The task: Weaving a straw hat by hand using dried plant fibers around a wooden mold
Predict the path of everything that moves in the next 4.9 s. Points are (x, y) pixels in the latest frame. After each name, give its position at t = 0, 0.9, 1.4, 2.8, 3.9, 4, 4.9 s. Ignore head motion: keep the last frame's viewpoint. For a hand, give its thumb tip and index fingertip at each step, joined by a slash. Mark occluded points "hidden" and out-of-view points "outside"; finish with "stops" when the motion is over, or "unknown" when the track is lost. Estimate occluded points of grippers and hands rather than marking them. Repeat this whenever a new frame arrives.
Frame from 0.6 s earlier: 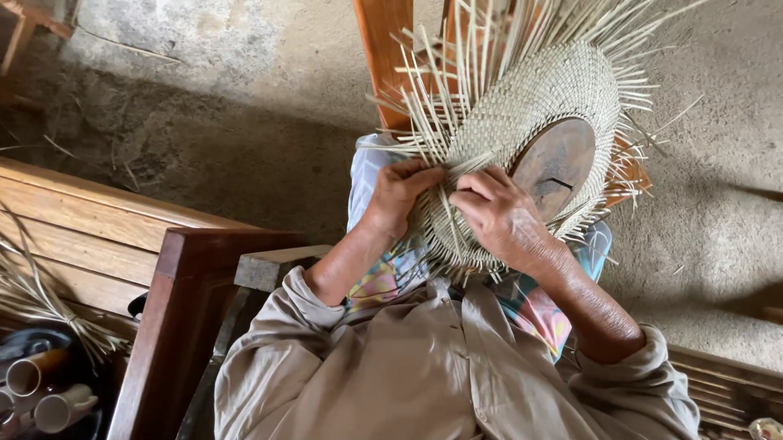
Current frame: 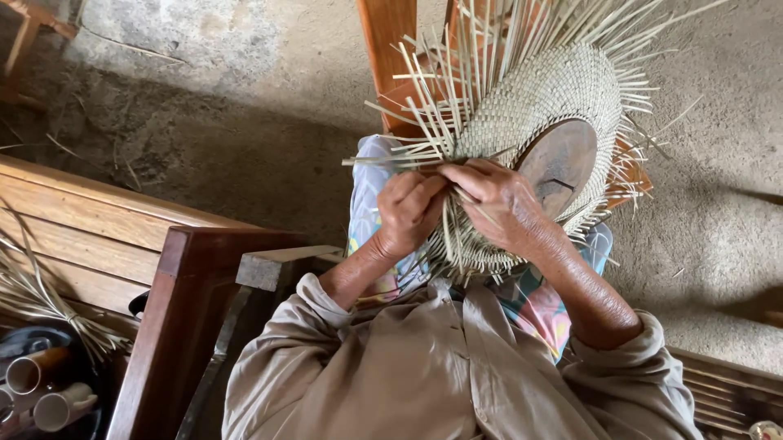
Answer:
left hand: (444, 184)/(449, 182) (437, 178)/(436, 181) (434, 174)/(426, 176) (441, 175)/(435, 179) (447, 175)/(450, 169) (442, 179)/(437, 164) (434, 167)/(441, 171)
right hand: (446, 174)/(436, 168) (433, 193)/(443, 193) (460, 145)/(468, 149) (443, 157)/(444, 154) (447, 168)/(438, 158) (449, 176)/(445, 163) (445, 164)/(450, 176)

